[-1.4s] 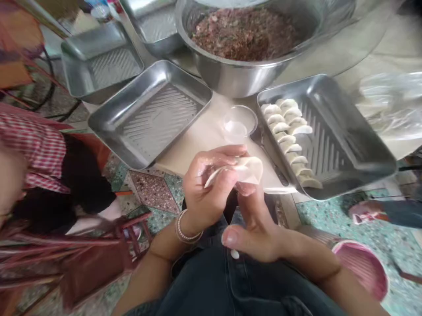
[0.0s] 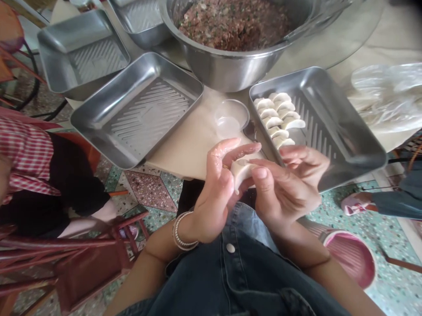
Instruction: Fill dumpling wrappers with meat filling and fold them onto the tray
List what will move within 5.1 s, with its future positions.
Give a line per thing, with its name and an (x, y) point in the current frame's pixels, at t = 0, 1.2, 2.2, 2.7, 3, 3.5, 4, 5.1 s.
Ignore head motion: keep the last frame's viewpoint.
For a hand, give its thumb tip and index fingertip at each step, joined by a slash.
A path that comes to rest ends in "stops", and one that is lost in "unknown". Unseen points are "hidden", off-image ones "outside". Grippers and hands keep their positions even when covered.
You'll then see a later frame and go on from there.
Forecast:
folded white dumpling: (241, 170) (244, 183) (297, 129) (297, 128) (301, 133) stops
left hand: (236, 167)/(244, 144) (233, 160)/(270, 169) (185, 154)/(194, 146) (206, 157)/(209, 146) (219, 162)/(218, 148) (219, 165)/(219, 153) (219, 166)/(218, 153) (216, 154)/(217, 154)

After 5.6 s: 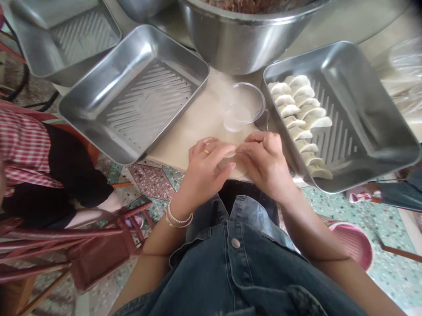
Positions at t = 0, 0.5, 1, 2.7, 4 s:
round white dumpling wrapper: (233, 162) (246, 178) (262, 162) (245, 140) (232, 124)
left hand: (232, 164)/(234, 150) (232, 174)/(245, 165) (242, 160)/(257, 164) (217, 117)/(254, 111) (201, 107)/(236, 79)
right hand: (243, 156)/(237, 152) (264, 192)/(261, 188) (287, 143)/(283, 148) unknown

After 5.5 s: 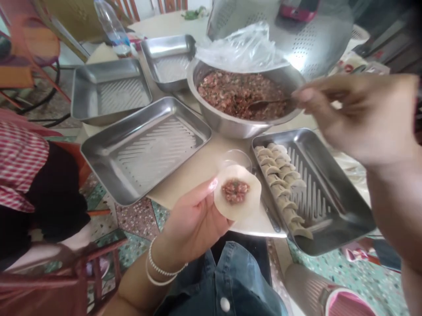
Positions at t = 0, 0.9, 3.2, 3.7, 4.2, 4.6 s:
round white dumpling wrapper: (237, 191) (242, 184) (230, 193) (233, 199) (208, 204) (209, 200)
long metal spoon: (285, 101) (281, 81) hidden hidden (282, 124) (282, 124)
left hand: (220, 176)/(246, 172) (225, 172)/(250, 165) (213, 179)/(240, 168) (218, 184)/(242, 180) (191, 189)/(214, 186) (194, 187)/(213, 185)
right hand: (294, 95)/(288, 97) (295, 64)/(288, 77) unknown

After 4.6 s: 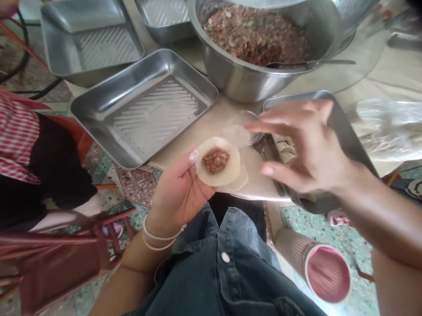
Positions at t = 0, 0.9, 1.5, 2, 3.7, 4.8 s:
round white dumpling wrapper: (217, 162) (219, 167) (234, 171) (222, 167) (249, 191) (247, 188)
left hand: (200, 150)/(223, 144) (200, 153)/(223, 147) (208, 149)/(247, 144) (195, 145)/(238, 138) (225, 163)/(275, 175) (218, 158)/(256, 150)
right hand: (252, 173)/(251, 127) (251, 156)/(241, 128) unknown

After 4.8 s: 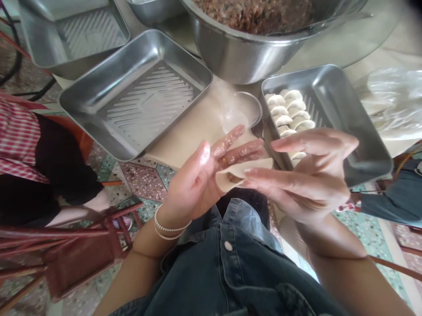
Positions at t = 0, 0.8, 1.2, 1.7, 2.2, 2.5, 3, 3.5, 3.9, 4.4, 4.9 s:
round white dumpling wrapper: (243, 173) (239, 169) (236, 156) (240, 164) (242, 172) (244, 167) (234, 174) (233, 176) (229, 171) (228, 171) (241, 181)
left hand: (209, 142)/(252, 132) (209, 153)/(247, 141) (245, 186)/(243, 135) (255, 189)/(250, 138) (263, 195)/(266, 145) (254, 187)/(260, 151) (224, 168)/(232, 159) (231, 175)/(232, 167) (227, 162)/(240, 144) unknown
right hand: (254, 177)/(250, 174) (243, 167)/(242, 150) (247, 159)/(246, 148) (244, 163)/(241, 159) (251, 172)/(241, 175) (234, 187)/(228, 174) (239, 223)/(256, 134) (211, 220)/(242, 151) (217, 223)/(235, 153) (228, 212)/(247, 151) (253, 176)/(247, 170)

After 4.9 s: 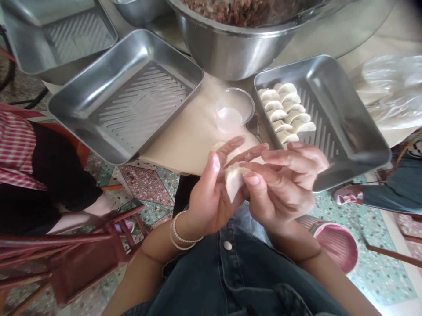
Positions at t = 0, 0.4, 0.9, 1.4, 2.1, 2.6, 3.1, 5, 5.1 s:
round white dumpling wrapper: (235, 179) (236, 180) (258, 204) (310, 152) (306, 135) (310, 136) stops
left hand: (220, 152)/(245, 143) (232, 154)/(260, 154) (249, 162)/(293, 172) (233, 146)/(267, 143) (210, 149)/(211, 138) (218, 155)/(217, 142) (218, 148)/(219, 148) (214, 125)/(243, 127) (210, 118)/(238, 115)
right hand: (246, 174)/(240, 168) (248, 195)/(258, 172) (253, 216)/(242, 221) (315, 156)/(318, 145) (315, 134)/(312, 131) (229, 162)/(223, 144) (233, 154)/(229, 143) (317, 55)/outside (306, 24)/outside

